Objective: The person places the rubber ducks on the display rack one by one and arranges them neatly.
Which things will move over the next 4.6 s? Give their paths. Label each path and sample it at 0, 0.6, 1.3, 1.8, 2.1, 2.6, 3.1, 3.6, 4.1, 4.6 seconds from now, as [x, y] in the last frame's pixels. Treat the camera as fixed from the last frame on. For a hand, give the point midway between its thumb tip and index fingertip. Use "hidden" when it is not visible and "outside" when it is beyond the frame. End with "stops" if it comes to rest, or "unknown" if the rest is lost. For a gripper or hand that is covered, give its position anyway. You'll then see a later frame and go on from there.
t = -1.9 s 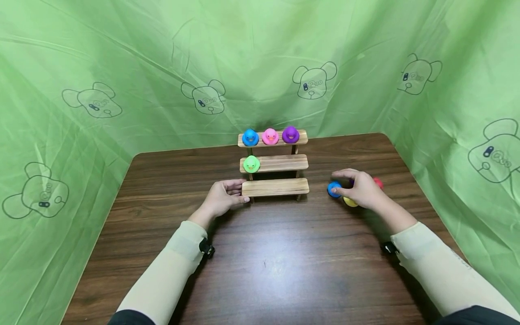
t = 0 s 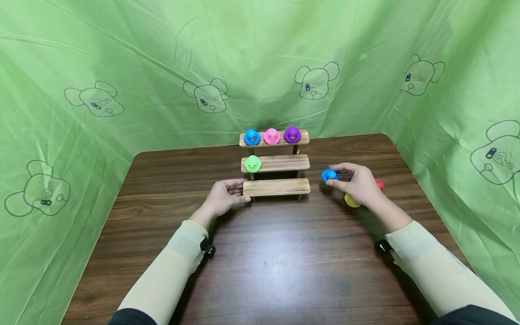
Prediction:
blue rubber duck: [329, 176] [318, 168] [304, 164] [289, 163] [283, 163] [275, 163] stops
right hand: [328, 175] [317, 166] [302, 163] [286, 160] [280, 161] [271, 161] [270, 162] [271, 162] [282, 162] [308, 163]

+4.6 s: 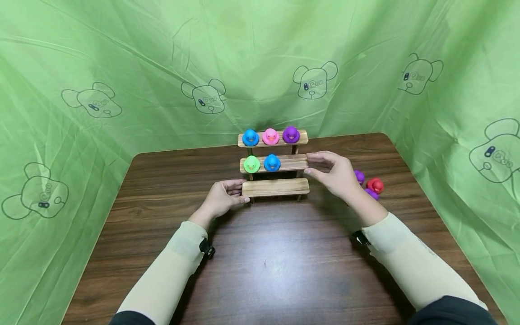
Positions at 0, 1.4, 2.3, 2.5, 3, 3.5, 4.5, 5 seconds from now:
purple rubber duck: [359, 177] [359, 177] [356, 176] [353, 172] [340, 166] [328, 163] [300, 161] [292, 161]
right hand: [306, 163] [355, 172] [356, 174] [353, 170] [340, 165] [328, 160] [300, 159] [290, 160]

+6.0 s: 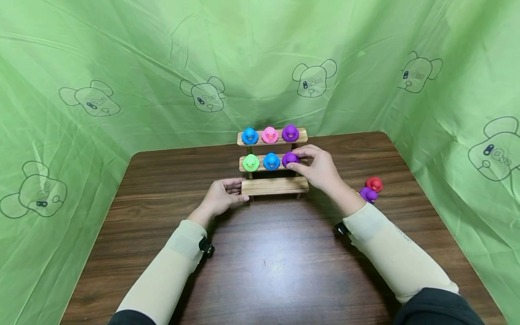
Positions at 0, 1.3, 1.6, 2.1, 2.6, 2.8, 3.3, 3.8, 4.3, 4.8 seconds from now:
red rubber duck: [374, 184] [374, 184] [374, 184] [374, 184] [374, 184] [374, 183] [367, 176] [335, 174] [303, 181] [279, 186]
right hand: [288, 161] [351, 168] [370, 173] [375, 181] [375, 184] [376, 183] [367, 176] [335, 173] [303, 180] [276, 186]

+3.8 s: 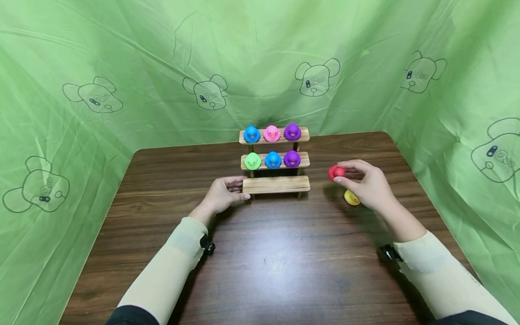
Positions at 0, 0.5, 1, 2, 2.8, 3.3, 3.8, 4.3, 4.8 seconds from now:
red rubber duck: [336, 173] [305, 180] [280, 185] [256, 186] stops
right hand: [337, 173] [304, 179] [277, 185] [250, 187] [248, 187] [252, 186] [276, 186] [302, 184] [330, 183]

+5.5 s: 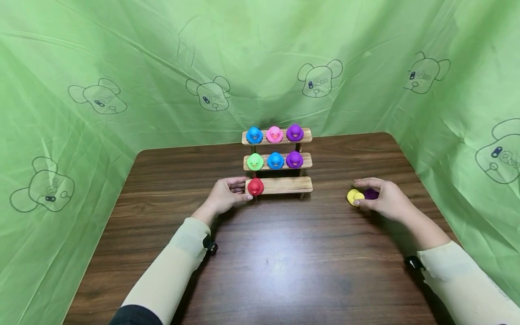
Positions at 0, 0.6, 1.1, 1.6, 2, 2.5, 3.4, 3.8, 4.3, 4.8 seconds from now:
yellow rubber duck: [355, 197] [355, 197] [355, 197] [348, 193] [327, 185] [304, 183] [280, 186] [276, 186] stops
right hand: [355, 194] [356, 199] [357, 199] [349, 194] [327, 186] [303, 183] [277, 186] stops

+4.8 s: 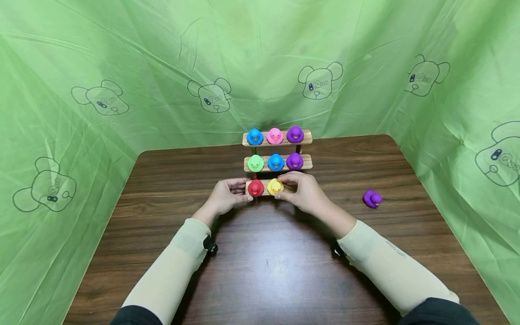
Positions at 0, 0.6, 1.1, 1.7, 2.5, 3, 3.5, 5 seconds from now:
purple rubber duck: [373, 199] [373, 199] [373, 199] [373, 199] [372, 199] [365, 195] [342, 190] [296, 188]
right hand: [275, 189] [301, 188] [336, 186] [367, 194] [373, 200] [367, 196] [342, 190] [294, 189]

